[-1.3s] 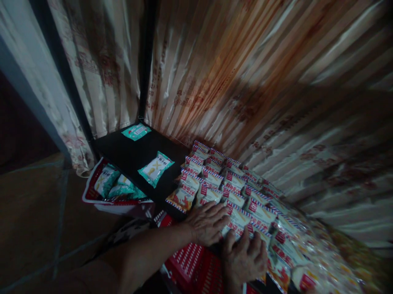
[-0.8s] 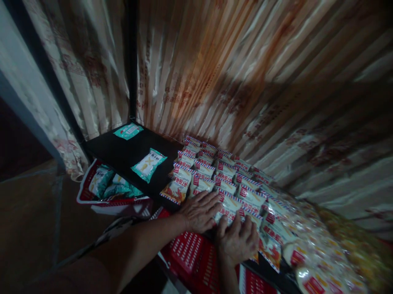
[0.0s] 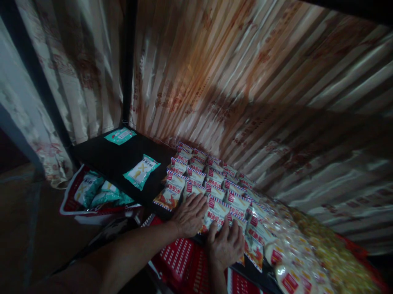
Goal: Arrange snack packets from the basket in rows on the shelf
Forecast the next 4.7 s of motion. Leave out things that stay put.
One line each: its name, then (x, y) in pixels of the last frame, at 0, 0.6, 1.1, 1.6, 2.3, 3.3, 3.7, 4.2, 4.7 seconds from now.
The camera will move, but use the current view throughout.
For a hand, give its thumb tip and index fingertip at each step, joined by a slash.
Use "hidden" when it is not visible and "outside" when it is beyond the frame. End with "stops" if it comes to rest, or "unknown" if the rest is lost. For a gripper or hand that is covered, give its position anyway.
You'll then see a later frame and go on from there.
left hand: (205, 221)/(209, 205) (186, 210)/(193, 194) (182, 209)/(187, 195) (182, 210)/(188, 197) (181, 206)/(186, 193) (181, 205)/(186, 192) stops
right hand: (215, 222)/(226, 216) (215, 222)/(226, 215) (213, 224)/(227, 216) (191, 213)/(199, 202) (180, 206)/(188, 194) stops

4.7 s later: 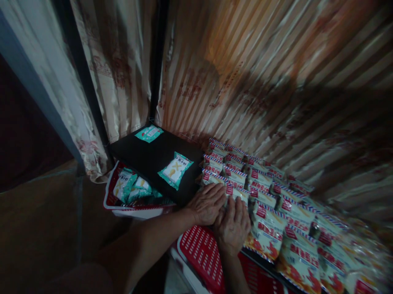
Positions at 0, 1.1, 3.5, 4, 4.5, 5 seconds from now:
left hand: (224, 209)/(227, 195) (224, 210)/(228, 197) (221, 201)/(224, 186) (224, 205)/(228, 190) (224, 206)/(228, 191) (218, 197)/(222, 185)

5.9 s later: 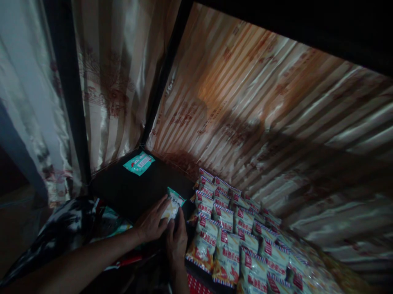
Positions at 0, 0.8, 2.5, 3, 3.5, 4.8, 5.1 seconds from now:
teal and white snack packet: (171, 207) (169, 208) (163, 214) (163, 213) (167, 211) (171, 207) (172, 204)
left hand: (166, 219)/(170, 201) (163, 209)/(164, 198) (166, 202)/(164, 203) (166, 200)/(163, 200) unknown
right hand: (172, 222)/(180, 210) (173, 222)/(182, 210) (170, 220)/(171, 209) (173, 214)/(168, 213) (178, 209)/(173, 210) (179, 211)/(177, 201) (180, 210)/(179, 199)

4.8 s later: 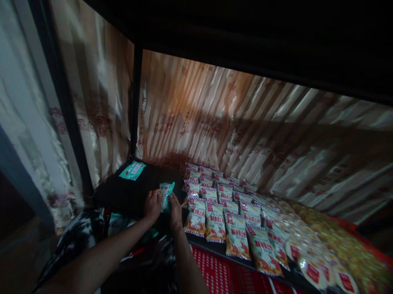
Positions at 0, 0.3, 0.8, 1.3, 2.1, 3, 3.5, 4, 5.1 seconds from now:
teal and white snack packet: (165, 197) (166, 194) (164, 193) (158, 195) (156, 197) (157, 201) (159, 201) (159, 201) (165, 196)
right hand: (171, 196)/(169, 191) (171, 195)/(170, 189) (167, 195)/(171, 187) (156, 201)/(159, 193) (156, 202)/(164, 194) (163, 190)/(161, 195) (166, 193)/(164, 197) (167, 203)/(170, 197) (170, 198)/(165, 196)

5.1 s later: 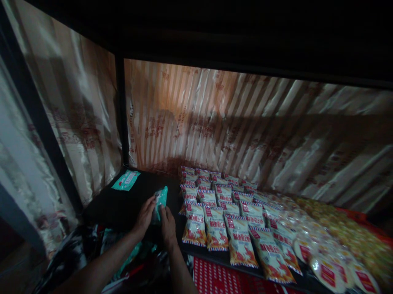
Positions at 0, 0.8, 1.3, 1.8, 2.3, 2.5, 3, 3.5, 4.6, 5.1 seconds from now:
teal and white snack packet: (160, 204) (161, 201) (159, 199) (158, 195) (157, 194) (157, 194) (161, 189) (166, 183) (170, 176) (172, 176)
left hand: (153, 201)/(155, 197) (155, 203)/(153, 200) (154, 202)/(153, 198) (154, 197)/(153, 195) (153, 197)/(152, 195) (153, 196)/(152, 195) (156, 192)/(155, 189) (161, 191)/(161, 187) (166, 184)/(167, 180) (166, 184)/(168, 180)
right hand: (163, 206)/(160, 205) (167, 205)/(170, 202) (167, 205)/(168, 200) (165, 207)/(165, 202) (165, 204)/(165, 200) (165, 204)/(165, 200) (166, 201)/(166, 195) (167, 197)/(171, 190) (167, 191)/(172, 182) (168, 189)/(172, 182)

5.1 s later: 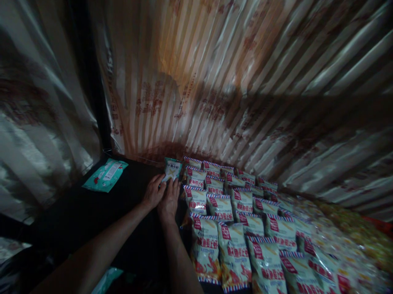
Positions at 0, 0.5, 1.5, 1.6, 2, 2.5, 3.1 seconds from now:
left hand: (163, 182)/(166, 175) (165, 183)/(167, 176) (167, 184)/(169, 177) (167, 184)/(169, 178) (167, 184)/(170, 177) (168, 184)/(171, 177) (160, 196)/(167, 192)
right hand: (165, 190)/(171, 178) (166, 188)/(172, 178) (168, 187)/(172, 178) (168, 187)/(172, 178) (168, 187)/(173, 178) (168, 188)/(171, 177) (162, 205)/(163, 194)

